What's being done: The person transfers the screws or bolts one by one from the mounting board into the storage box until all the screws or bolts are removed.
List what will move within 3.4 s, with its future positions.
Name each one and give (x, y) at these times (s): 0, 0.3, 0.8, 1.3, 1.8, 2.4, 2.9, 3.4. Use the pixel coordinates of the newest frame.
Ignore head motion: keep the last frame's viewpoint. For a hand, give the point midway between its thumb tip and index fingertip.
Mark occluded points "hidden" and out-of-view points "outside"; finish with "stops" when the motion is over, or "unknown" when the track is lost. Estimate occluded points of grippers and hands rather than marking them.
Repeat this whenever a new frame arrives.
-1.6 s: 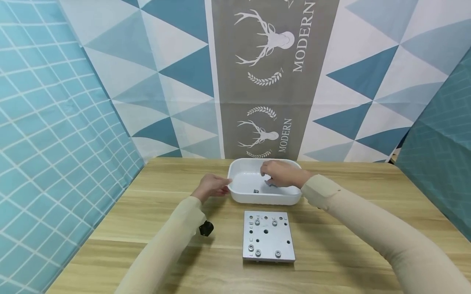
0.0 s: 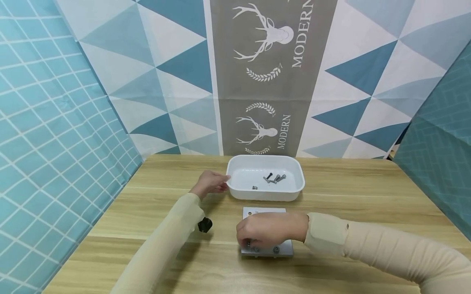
silver socket-head bolt: (249, 243) (249, 244) hidden hidden hidden hidden hidden (268, 177)
right hand: (245, 247) (245, 249) (246, 248) (246, 245) (250, 229) (263, 194) (268, 180) (267, 174)

